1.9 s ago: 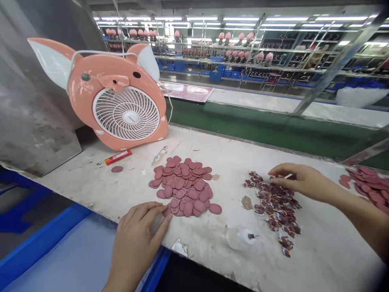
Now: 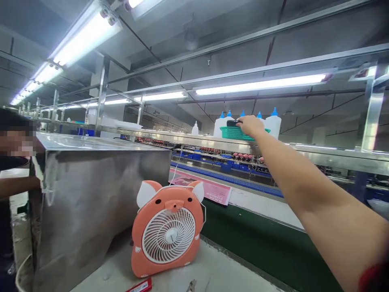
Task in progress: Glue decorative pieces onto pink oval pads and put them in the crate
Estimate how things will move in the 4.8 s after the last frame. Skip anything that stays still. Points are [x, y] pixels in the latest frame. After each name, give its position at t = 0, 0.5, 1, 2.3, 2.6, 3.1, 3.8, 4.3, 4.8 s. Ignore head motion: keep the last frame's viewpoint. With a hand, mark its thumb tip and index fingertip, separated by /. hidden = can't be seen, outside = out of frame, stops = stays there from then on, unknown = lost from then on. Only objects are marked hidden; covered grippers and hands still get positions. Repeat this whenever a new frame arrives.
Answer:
black smartphone: [233, 123] [271, 155] outside outside outside outside outside outside outside
right hand: [235, 125]/[237, 121] [283, 151]/[276, 157] outside unknown

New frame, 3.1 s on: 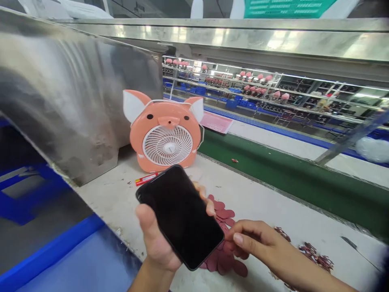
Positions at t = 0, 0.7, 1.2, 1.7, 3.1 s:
black smartphone: [180, 217] [163, 219] [181, 238] [184, 240] [183, 234]
left hand: [138, 206]/[190, 185] [163, 200]/[195, 186] [176, 205]/[208, 204] [179, 203]/[207, 207] [179, 199]/[197, 203]
right hand: [231, 235]/[231, 251] [238, 234]/[234, 248] [232, 232]/[227, 244] [227, 231]/[222, 241] outside/[194, 258]

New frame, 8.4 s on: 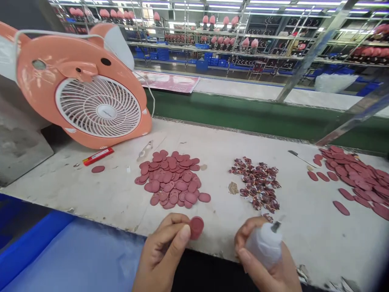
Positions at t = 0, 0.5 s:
small translucent glue bottle: [264, 246] [263, 269]
pink oval pad: [196, 227] [232, 287]
left hand: [188, 227]/[194, 243] [230, 280]/outside
right hand: [241, 243]/[244, 236] [242, 288]/[240, 263]

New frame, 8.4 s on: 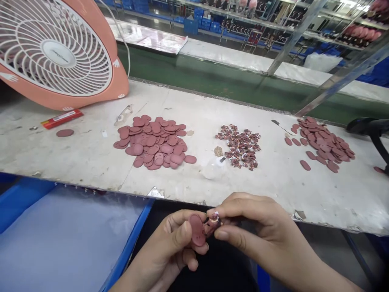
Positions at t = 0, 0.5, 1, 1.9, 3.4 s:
pink oval pad: [197, 230] [199, 228] [199, 226] [192, 218] [190, 216]
shiny red decorative piece: [213, 221] [208, 223] [205, 222] [197, 217] [196, 216]
left hand: [192, 222]/[203, 227] [197, 218]/[203, 232] [196, 215]/[205, 227] [191, 208]/[198, 218] [190, 208]/[196, 217]
right hand: [215, 232]/[209, 222] [214, 233]/[205, 228] [212, 229]/[203, 231] [204, 223]/[196, 226] [202, 219]/[194, 222]

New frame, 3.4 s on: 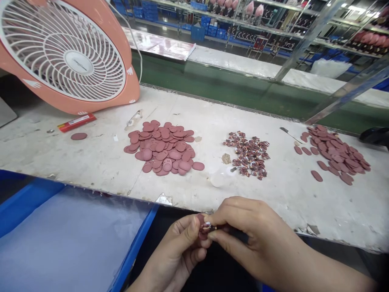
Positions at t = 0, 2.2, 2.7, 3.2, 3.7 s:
small translucent glue bottle: [222, 177] [222, 177] [222, 177] [222, 177] [248, 195]
left hand: [202, 218]/[206, 228] [113, 200]/[108, 202] [114, 199]/[109, 201] [134, 167]/[129, 159] [153, 178]/[158, 197]

